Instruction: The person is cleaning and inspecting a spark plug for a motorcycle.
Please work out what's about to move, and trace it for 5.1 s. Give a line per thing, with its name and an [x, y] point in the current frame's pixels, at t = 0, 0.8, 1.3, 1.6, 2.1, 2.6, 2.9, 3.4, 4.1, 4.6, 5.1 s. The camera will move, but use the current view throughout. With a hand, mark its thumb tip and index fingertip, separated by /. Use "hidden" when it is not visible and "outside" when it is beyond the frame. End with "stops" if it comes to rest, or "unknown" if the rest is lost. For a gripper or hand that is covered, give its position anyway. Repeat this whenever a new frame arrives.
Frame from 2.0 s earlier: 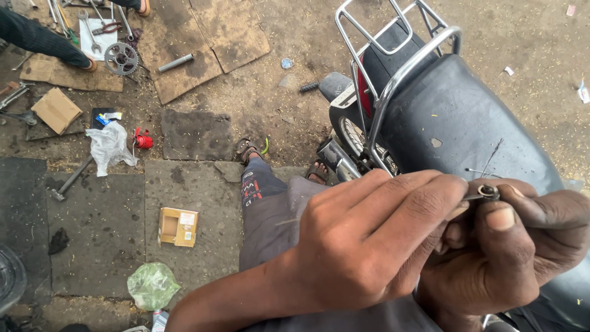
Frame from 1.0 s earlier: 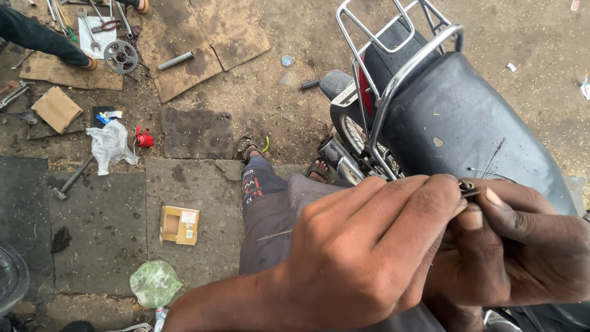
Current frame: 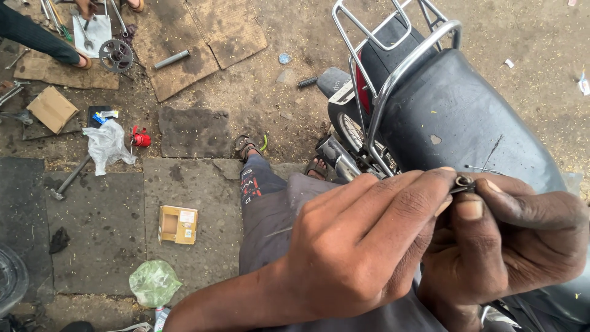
spark plug: [464, 184] [482, 188] [481, 183] [475, 194] [485, 229] [477, 228] [474, 226] [476, 215] [467, 203] [466, 231] [466, 231]
thin metal hacksaw blade: [368, 213] [367, 184] [363, 201] [360, 195] [341, 199] [334, 201] [329, 199] [313, 181] [368, 244] [370, 275] [360, 272]
left hand: [425, 208]/[433, 173] [387, 189]/[401, 154] [409, 191]/[440, 176] [421, 187]/[451, 180] [433, 204]/[434, 197] [417, 205]/[432, 189] [424, 205]/[429, 188] [388, 207]/[398, 189] [416, 210]/[446, 198] [433, 251]/[446, 235] [454, 253]/[445, 239]
right hand: [492, 188]/[479, 202] [510, 192]/[497, 193] [488, 201]/[489, 194] [501, 199]/[498, 208] [475, 202]/[492, 210] [459, 197]/[480, 217] [454, 196]/[484, 202] [460, 205]/[478, 210] [493, 216]/[467, 194] [492, 244]/[468, 217] [489, 240]/[462, 234]

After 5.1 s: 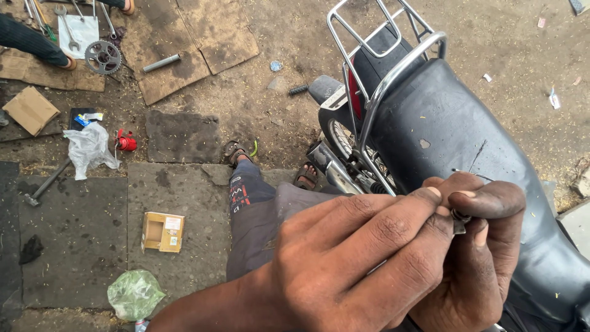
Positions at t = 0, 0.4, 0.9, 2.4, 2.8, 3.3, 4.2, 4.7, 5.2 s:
spark plug: [461, 218] [458, 218] [455, 221] [435, 198] [428, 201] [418, 203] [417, 204] [413, 209] [436, 206]
thin metal hacksaw blade: [369, 249] [366, 250] hidden [356, 241] [356, 245] hidden hidden hidden [336, 231]
left hand: [458, 226]/[449, 214] [447, 230]/[443, 218] [430, 228]/[436, 216] [417, 220]/[421, 203] [410, 219]/[416, 204] [410, 216]/[406, 205] [410, 215]/[407, 203] [403, 219]/[403, 198] [389, 209]/[392, 196]
right hand: [483, 225]/[457, 221] [477, 228]/[454, 222] [481, 229]/[458, 218] [452, 205]/[433, 205] [445, 205]/[426, 198] [443, 209]/[420, 211] [436, 207]/[416, 209] [434, 198]/[416, 197] [465, 207]/[435, 177]

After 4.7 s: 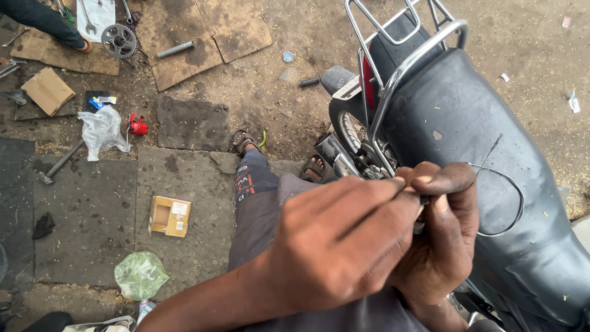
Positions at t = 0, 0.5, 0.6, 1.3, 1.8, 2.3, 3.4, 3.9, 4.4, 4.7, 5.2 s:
spark plug: [421, 208] [446, 206] [445, 208] [462, 225] [456, 221] [445, 217] [452, 209] [449, 216] [445, 207] [444, 208] [440, 205]
thin metal hacksaw blade: hidden [342, 228] [348, 223] [371, 248] hidden hidden [392, 212] hidden hidden hidden hidden
left hand: [412, 219]/[413, 196] [398, 208]/[401, 194] [402, 206]/[400, 197] [444, 218]/[461, 211] [447, 212]/[454, 206] [432, 206]/[443, 196] [431, 202]/[447, 198] [429, 206]/[435, 190] [428, 205]/[431, 186] [423, 204]/[431, 187] [422, 203]/[426, 184]
right hand: [443, 198]/[424, 196] [476, 208]/[446, 176] [480, 207]/[447, 184] [489, 219]/[473, 215] [486, 215]/[469, 211] [472, 211]/[465, 214] [464, 209]/[470, 207] [476, 202]/[467, 205] [469, 198]/[457, 201] [465, 201]/[454, 203] [460, 196]/[450, 199]

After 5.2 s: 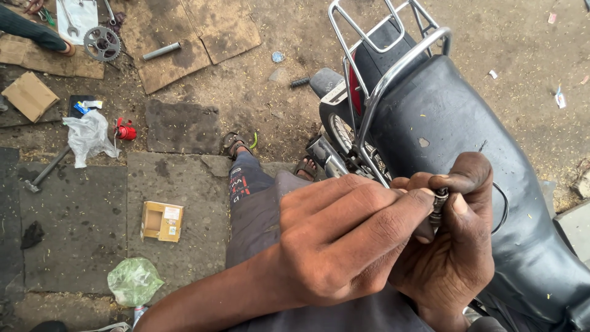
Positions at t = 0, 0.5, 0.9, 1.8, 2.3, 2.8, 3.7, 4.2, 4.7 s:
spark plug: [437, 209] [434, 205] [441, 205] [433, 203] [420, 202] [420, 202] [433, 198] [432, 196] hidden
thin metal hacksaw blade: hidden hidden hidden [353, 159] [356, 165] [346, 156] [352, 206] stops
left hand: [419, 211]/[424, 193] [416, 206]/[430, 187] [420, 200]/[434, 182] [418, 213]/[425, 192] [398, 212]/[418, 193] [388, 187]/[400, 175] [408, 193]/[422, 178] [408, 201]/[424, 180] [403, 194]/[417, 183]
right hand: [457, 201]/[447, 203] [454, 190]/[447, 186] [465, 193]/[447, 194] [456, 191]/[433, 190] [440, 194]/[428, 193] [448, 195]/[436, 189] [460, 183]/[431, 193] [455, 182]/[429, 188] [440, 182]/[427, 176]

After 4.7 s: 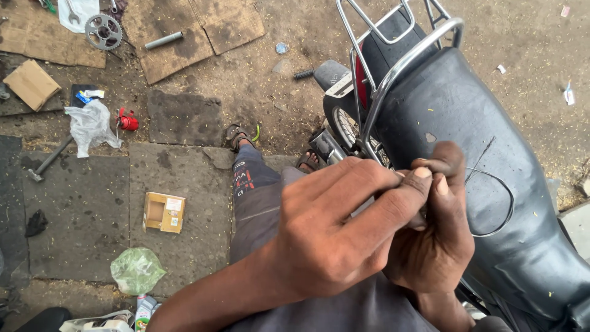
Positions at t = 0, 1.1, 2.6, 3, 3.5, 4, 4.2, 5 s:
spark plug: hidden [434, 200] [459, 195] [429, 146] [391, 128] [377, 120] [374, 121] [395, 179]
thin metal hacksaw blade: [358, 208] [354, 236] [386, 245] [365, 207] [339, 200] [321, 195] [321, 194] [312, 238]
left hand: [411, 194]/[425, 184] [410, 208]/[414, 195] [447, 208]/[434, 208] [411, 192]/[402, 183] [341, 174]/[331, 169] [364, 173]/[349, 163] [352, 171]/[344, 161] [367, 209]/[358, 191]
right hand: [447, 182]/[434, 175] [448, 204]/[441, 189] [470, 210]/[455, 205] [431, 153]/[424, 148] [389, 118]/[378, 107] [377, 123]/[368, 115] [384, 118]/[374, 109] [404, 182]/[396, 169]

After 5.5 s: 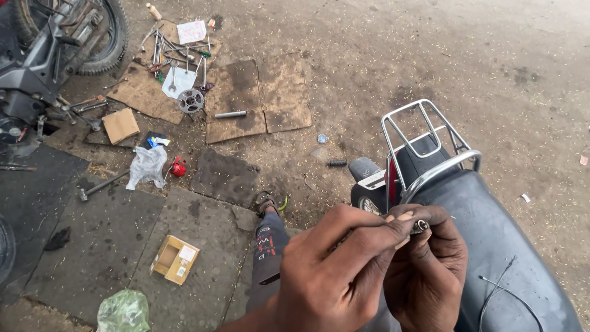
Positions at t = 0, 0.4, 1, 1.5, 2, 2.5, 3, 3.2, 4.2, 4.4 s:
spark plug: [419, 226] [416, 225] [415, 231] [415, 229] [412, 226] [412, 227] [413, 230] [411, 231] [404, 229] [405, 230]
thin metal hacksaw blade: [335, 249] [332, 252] [336, 255] [350, 250] [348, 252] [347, 252] [354, 253] [348, 253] [355, 239] [355, 239]
left hand: [403, 237]/[399, 228] [406, 235]/[401, 228] [400, 237]/[397, 225] [401, 234]/[395, 229] [396, 228]/[396, 223] [398, 233]/[394, 227] [399, 232]/[392, 233] [396, 234]/[389, 233] [395, 223]/[392, 212] [397, 223]/[394, 211]
right hand: [420, 229]/[413, 223] [416, 231]/[411, 219] [414, 236]/[416, 232] [418, 235]/[419, 230] [413, 232]/[418, 232] [411, 233]/[420, 240] [412, 238]/[418, 242] [412, 239]/[418, 243] [420, 231]/[418, 223] [421, 232]/[420, 225]

